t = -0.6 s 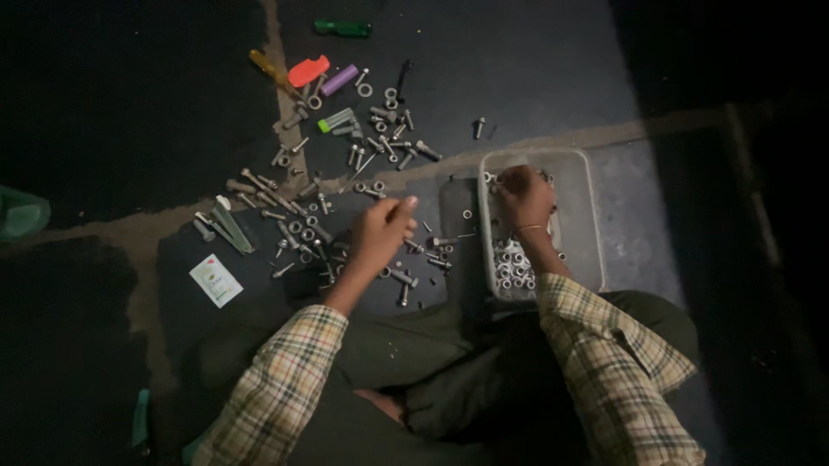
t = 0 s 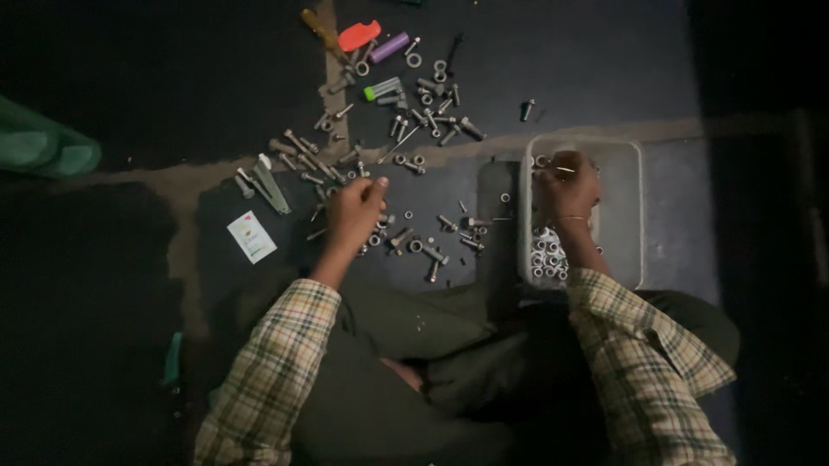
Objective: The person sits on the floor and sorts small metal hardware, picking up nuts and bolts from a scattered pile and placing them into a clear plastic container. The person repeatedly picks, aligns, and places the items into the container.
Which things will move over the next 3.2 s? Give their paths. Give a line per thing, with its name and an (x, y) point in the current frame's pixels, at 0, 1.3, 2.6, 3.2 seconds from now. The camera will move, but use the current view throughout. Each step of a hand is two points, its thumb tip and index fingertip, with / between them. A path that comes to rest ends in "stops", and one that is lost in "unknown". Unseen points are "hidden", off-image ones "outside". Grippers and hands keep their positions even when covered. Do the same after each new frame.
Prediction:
left hand: (383, 182)/(380, 199) (459, 194)/(458, 199) (385, 166)/(396, 152) (408, 162)/(403, 147)
right hand: (543, 170)/(557, 158) (543, 176)/(547, 164) (421, 168)/(401, 149) (430, 181)/(423, 172)

